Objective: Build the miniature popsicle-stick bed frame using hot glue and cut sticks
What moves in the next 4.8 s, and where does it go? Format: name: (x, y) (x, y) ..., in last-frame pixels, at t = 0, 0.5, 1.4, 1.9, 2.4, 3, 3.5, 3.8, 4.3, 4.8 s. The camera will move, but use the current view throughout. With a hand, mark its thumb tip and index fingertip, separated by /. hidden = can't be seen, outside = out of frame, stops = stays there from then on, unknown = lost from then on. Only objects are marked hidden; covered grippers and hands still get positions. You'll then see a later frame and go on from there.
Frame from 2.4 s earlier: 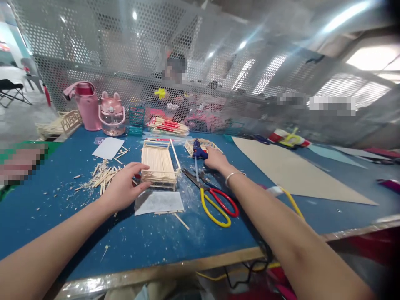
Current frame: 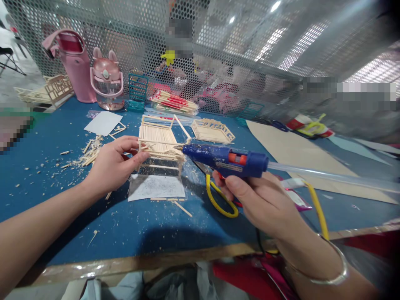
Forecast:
blue hot glue gun: (228, 161) (246, 126) (217, 132) stops
left hand: (149, 151)/(150, 153) (148, 150)/(149, 152) (150, 158)/(145, 162) (146, 157)/(143, 145) (169, 195)/(172, 194) (164, 194)/(167, 195) (165, 193)/(166, 194) (163, 195)/(161, 199) (164, 194)/(160, 198) (80, 153)/(88, 157)
right hand: (224, 175)/(216, 185) (233, 136)/(238, 124) (192, 177)/(188, 178) (193, 178)/(192, 182) (186, 187)/(183, 186) (176, 185)/(177, 189) (178, 183)/(181, 190) (178, 181)/(179, 187) (174, 182)/(176, 188) (180, 183)/(178, 187)

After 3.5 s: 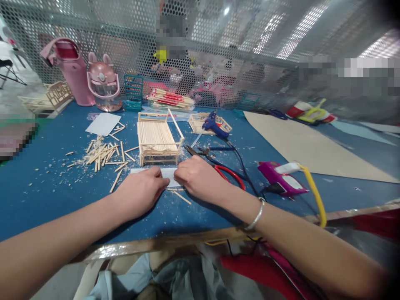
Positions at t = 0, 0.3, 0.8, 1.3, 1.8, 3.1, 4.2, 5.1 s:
left hand: (165, 184)/(167, 186) (163, 186)/(162, 191) (164, 185)/(161, 190) (84, 153)/(91, 156) (91, 150)/(95, 153) (160, 171)/(160, 171) (161, 169)/(162, 174) (173, 170)/(167, 180)
right hand: (177, 175)/(181, 182) (177, 174)/(179, 179) (173, 174)/(176, 180) (178, 175)/(177, 178) (181, 172)/(178, 176) (158, 172)/(159, 178) (170, 166)/(171, 165) (171, 171)/(167, 172)

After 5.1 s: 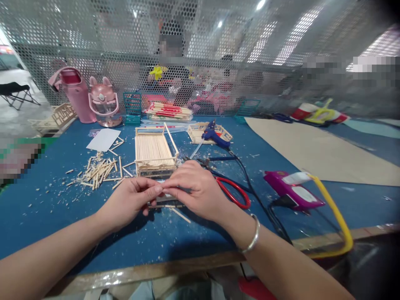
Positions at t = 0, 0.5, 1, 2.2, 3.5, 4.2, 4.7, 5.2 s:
short cut wooden stick: (162, 190) hidden hidden (175, 185) (170, 178) (164, 169) (162, 169) hidden
left hand: (166, 187)/(161, 197) (155, 194)/(159, 196) (156, 195)/(158, 198) (158, 196)/(162, 195) (149, 176)/(140, 156) (146, 171)/(141, 175) stops
right hand: (163, 188)/(160, 190) (165, 190)/(169, 194) (169, 191)/(172, 197) (173, 187)/(178, 191) (169, 179)/(169, 182) (169, 167)/(166, 169) (168, 169)/(166, 169) (181, 171)/(177, 174)

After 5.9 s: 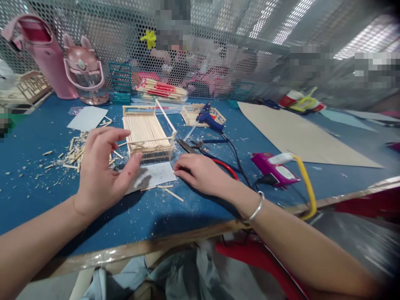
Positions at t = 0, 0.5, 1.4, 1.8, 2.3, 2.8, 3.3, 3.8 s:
short cut wooden stick: hidden hidden hidden (172, 170) (167, 168) (173, 179) (171, 181) hidden
left hand: (137, 155)/(132, 135) (169, 183)/(172, 182) (177, 169)/(180, 166) (176, 174)/(183, 175) (172, 161)/(165, 175) (173, 174)/(169, 183) (172, 176)/(169, 188) (142, 158)/(146, 168)
right hand: (176, 172)/(175, 174) (176, 173)/(176, 175) (190, 164)/(190, 168) (173, 174)/(177, 155) (174, 174)/(179, 174) (176, 165)/(174, 163) (177, 184)/(172, 174) (208, 126)/(207, 117)

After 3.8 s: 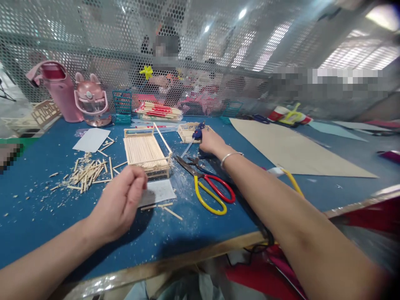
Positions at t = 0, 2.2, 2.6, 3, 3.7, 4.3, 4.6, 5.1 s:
short cut wooden stick: hidden (137, 164) (134, 166) hidden hidden (159, 183) stops
left hand: (141, 179)/(144, 188) (122, 164)/(131, 169) (123, 170)/(129, 176) (148, 198)/(150, 208) (132, 193)/(128, 201) (161, 185)/(162, 188) (161, 181)/(160, 194) (161, 179)/(159, 189)

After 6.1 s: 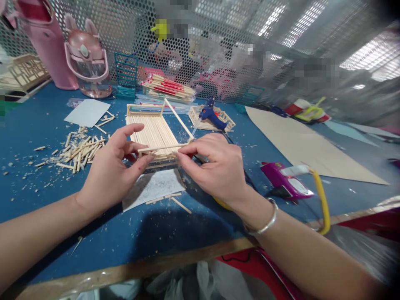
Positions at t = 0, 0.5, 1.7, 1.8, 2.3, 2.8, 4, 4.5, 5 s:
miniature wooden stick bed frame: (156, 136) (154, 135) (167, 131) (170, 125) (163, 135) (163, 135) (163, 135) (162, 139) (165, 144)
left hand: (152, 157)/(143, 128) (152, 157)/(145, 130) (145, 146)/(136, 105) (150, 154)/(141, 107) (159, 163)/(151, 119) (159, 159)/(149, 117) (154, 165)/(150, 157) (158, 167)/(155, 161) (142, 139)/(129, 117)
right hand: (181, 151)/(180, 159) (177, 151)/(177, 160) (184, 152)/(189, 151) (184, 155)/(188, 155) (175, 165)/(177, 163) (176, 165)/(176, 164) (176, 166)/(178, 166) (175, 170)/(176, 163) (190, 173)/(192, 154)

